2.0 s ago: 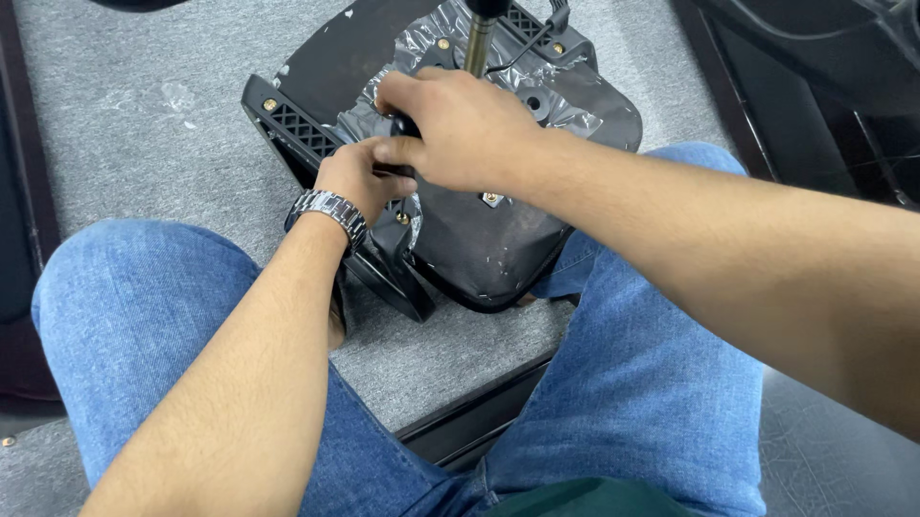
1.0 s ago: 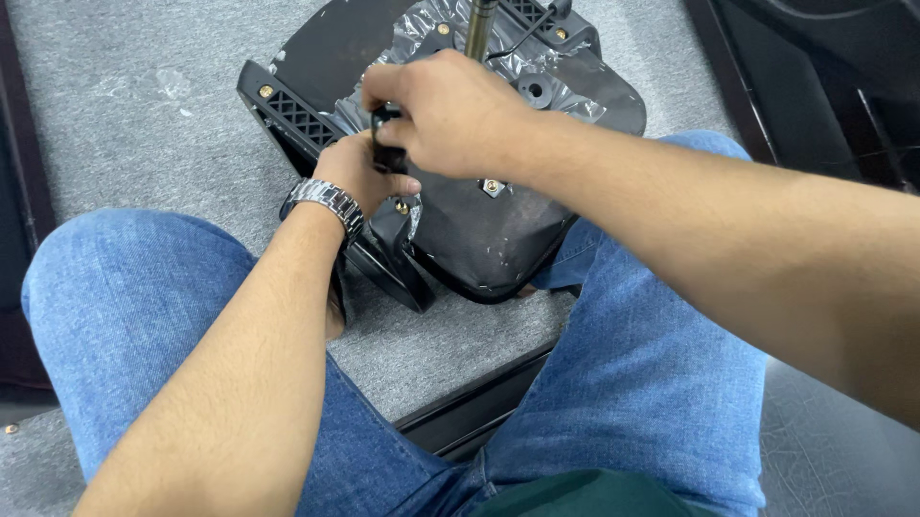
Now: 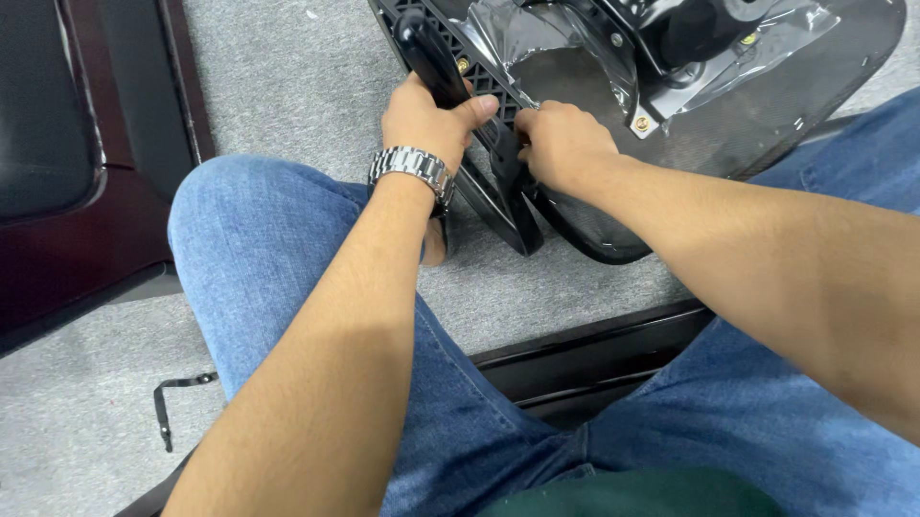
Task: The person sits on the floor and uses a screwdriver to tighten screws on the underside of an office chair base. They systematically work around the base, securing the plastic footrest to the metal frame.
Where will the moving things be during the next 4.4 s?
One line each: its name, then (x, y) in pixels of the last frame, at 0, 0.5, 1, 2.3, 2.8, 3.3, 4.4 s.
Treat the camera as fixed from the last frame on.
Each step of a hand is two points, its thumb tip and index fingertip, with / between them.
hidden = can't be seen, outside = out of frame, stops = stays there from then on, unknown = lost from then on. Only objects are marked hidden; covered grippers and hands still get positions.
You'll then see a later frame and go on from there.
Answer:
black-handled screwdriver: (438, 75) (431, 96) (406, 121) (410, 128) (428, 144) (429, 145) (469, 128)
black office chair: (632, 29) (632, 29) (632, 29) (632, 29) (679, 52) (688, 59) outside
brass screw: (518, 152) (510, 150) (486, 184) (431, 217) stops
left hand: (492, 100)/(467, 91) (473, 130)/(448, 120) (447, 144)/(424, 132) (447, 155)/(426, 147) (464, 170)/(439, 159) (464, 170)/(441, 158) (500, 160)/(477, 143)
right hand: (527, 156)/(524, 138) (521, 149)/(514, 138) (496, 200)/(494, 180) (774, 145)/(768, 150) (556, 173)/(538, 139) (611, 222)/(604, 214) (625, 214)/(622, 199)

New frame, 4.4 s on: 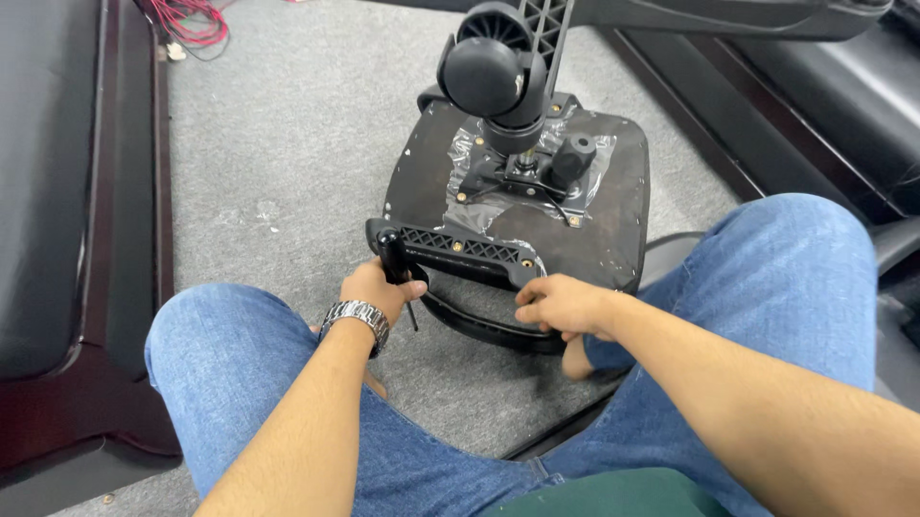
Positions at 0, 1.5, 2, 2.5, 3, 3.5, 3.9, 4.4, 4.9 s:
black-handled screwdriver: (397, 269) (409, 261) (504, 278) (506, 284) stops
black office chair: (517, 180) (543, 176) (546, 196) stops
left hand: (422, 288)/(405, 278) (438, 281)/(420, 270) (494, 291)/(491, 270) (496, 290)/(487, 276) (494, 277)/(511, 289) stops
right hand: (519, 315)/(519, 305) (757, 166)/(684, 125) (514, 246)/(522, 266) (510, 293)/(528, 275) stops

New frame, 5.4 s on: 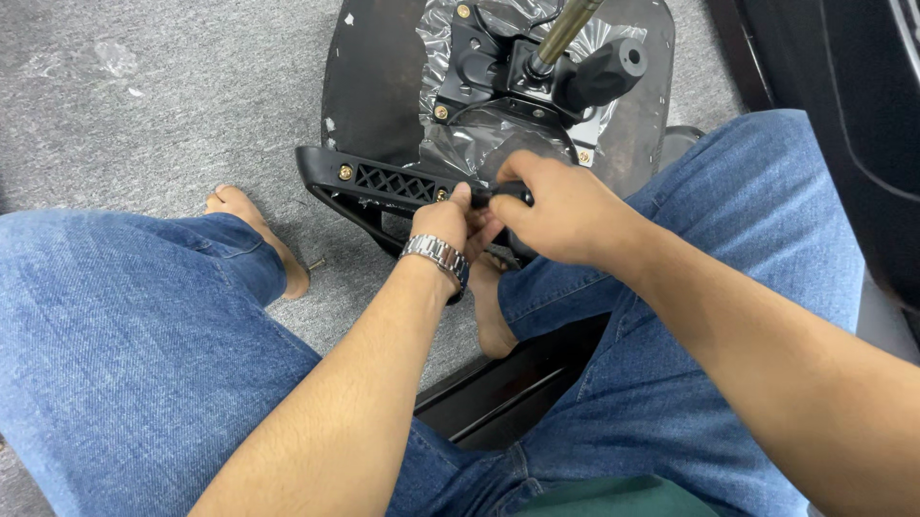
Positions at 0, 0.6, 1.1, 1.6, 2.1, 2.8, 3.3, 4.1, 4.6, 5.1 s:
black-handled screwdriver: (492, 194) (473, 194) (479, 179) (468, 176) (485, 186) hidden hidden (456, 187) (464, 177) (461, 180)
brass screw: (443, 194) hidden hidden hidden (418, 195) (410, 198) hidden hidden hidden hidden
left hand: (462, 184)/(483, 201) (451, 183)/(472, 192) (458, 184)/(475, 190) (455, 170)/(478, 177) (475, 175)/(493, 186) (448, 182)/(461, 185) (450, 190)/(464, 186) (443, 182)/(459, 185) (444, 168)/(466, 174) (447, 172)/(473, 178)
right hand: (494, 205)/(506, 179) (493, 209)/(478, 190) (484, 195)/(484, 171) (456, 198)/(478, 186) (490, 211)/(489, 200) (471, 215)/(473, 204) (467, 230)/(470, 209) (473, 202)/(460, 190) (434, 170)/(458, 174) (488, 188)/(465, 173)

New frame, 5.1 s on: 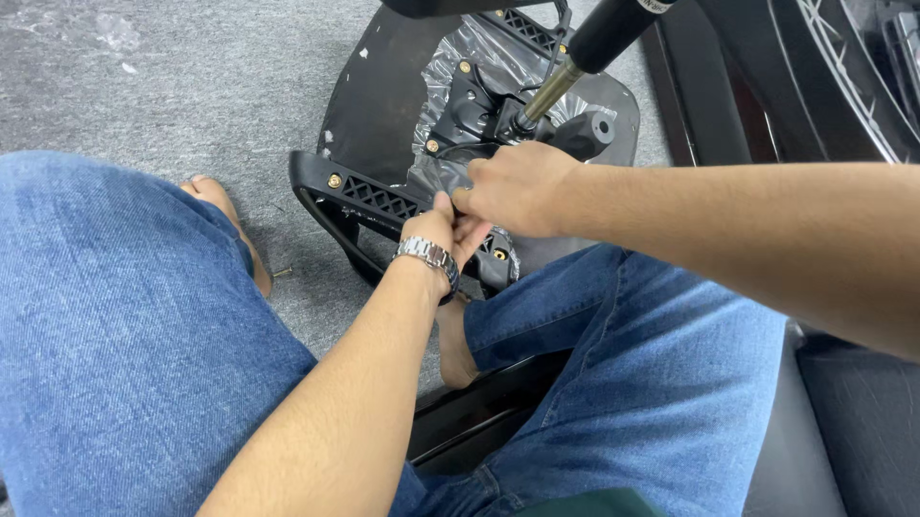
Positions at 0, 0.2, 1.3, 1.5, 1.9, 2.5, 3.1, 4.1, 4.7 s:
black-handled screwdriver: (460, 210) (459, 210) hidden hidden (471, 196) (467, 199) hidden (467, 190) hidden
left hand: (444, 200)/(466, 210) (441, 194)/(461, 200) (444, 207)/(464, 208) (446, 209)/(465, 205) (447, 193)/(467, 199) (446, 202)/(466, 203) (450, 198)/(466, 199) (449, 197)/(461, 194) (445, 195)/(459, 191)
right hand: (490, 222)/(470, 205) (453, 204)/(471, 190) (479, 230)/(468, 213) (481, 221)/(463, 207) (482, 213)/(466, 197) (482, 215)/(475, 193) (493, 219)/(466, 203) (466, 212)/(478, 190) (456, 200)/(489, 177)

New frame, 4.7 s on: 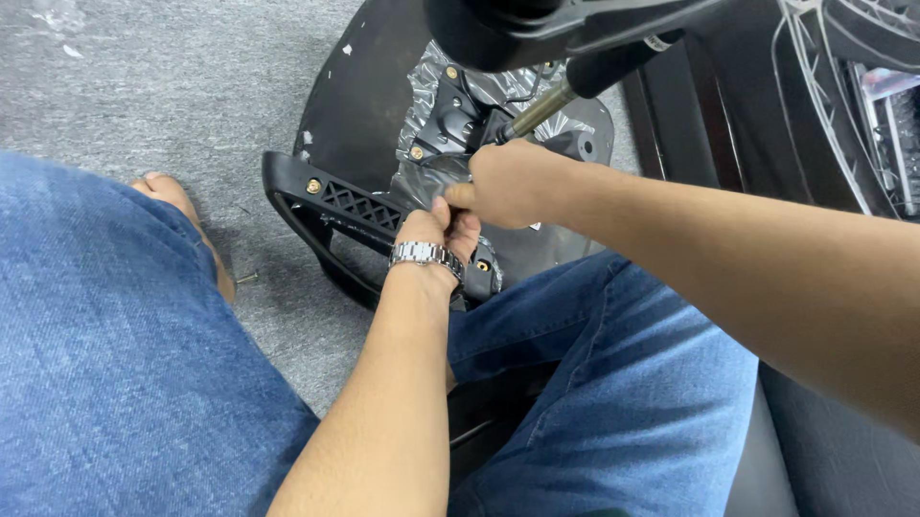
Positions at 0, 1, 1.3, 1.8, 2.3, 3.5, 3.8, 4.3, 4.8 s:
black-handled screwdriver: hidden (461, 214) (462, 193) (466, 196) (459, 202) (471, 175) (458, 196) (470, 205) (473, 197)
left hand: (439, 199)/(453, 195) (446, 181)/(457, 181) (438, 193)/(456, 195) (441, 193)/(458, 198) (442, 190)/(459, 201) (436, 188)/(454, 189) (439, 182)/(461, 186) (447, 187)/(468, 188) (448, 189)/(465, 196)
right hand: (454, 204)/(487, 182) (456, 229)/(446, 197) (473, 208)/(466, 174) (475, 205)/(466, 178) (475, 218)/(473, 197) (465, 199)/(464, 168) (471, 203)/(465, 189) (462, 216)/(462, 197) (478, 210)/(473, 187)

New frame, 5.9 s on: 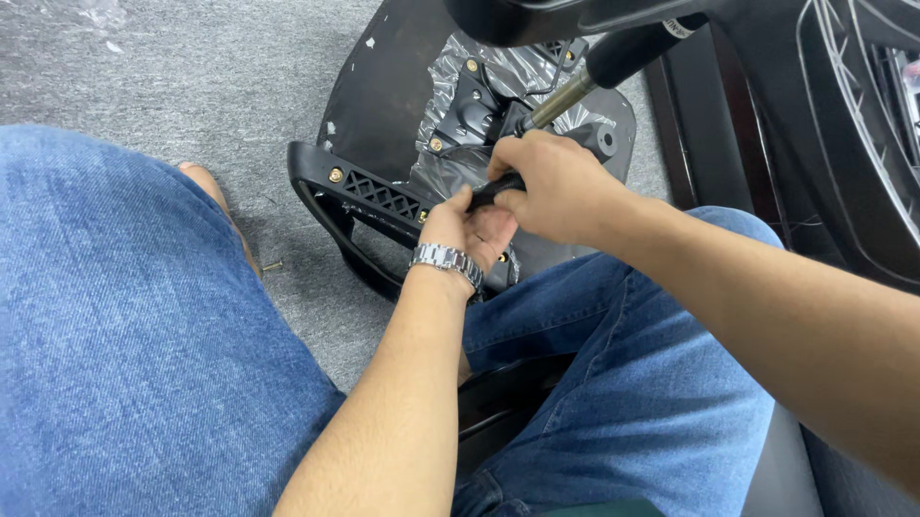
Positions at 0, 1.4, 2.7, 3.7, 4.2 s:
black-handled screwdriver: (489, 192) (437, 294) (431, 300) (450, 271) (484, 243)
brass screw: (424, 215) hidden hidden (444, 200) (435, 204)
left hand: (466, 190)/(487, 198) (443, 266)/(442, 282) (444, 276)/(438, 286) (454, 245)/(454, 254) (474, 218)/(476, 240)
right hand: (499, 204)/(497, 182) (452, 208)/(454, 205) (442, 203)/(446, 203) (444, 209)/(443, 210) (489, 264)/(488, 238)

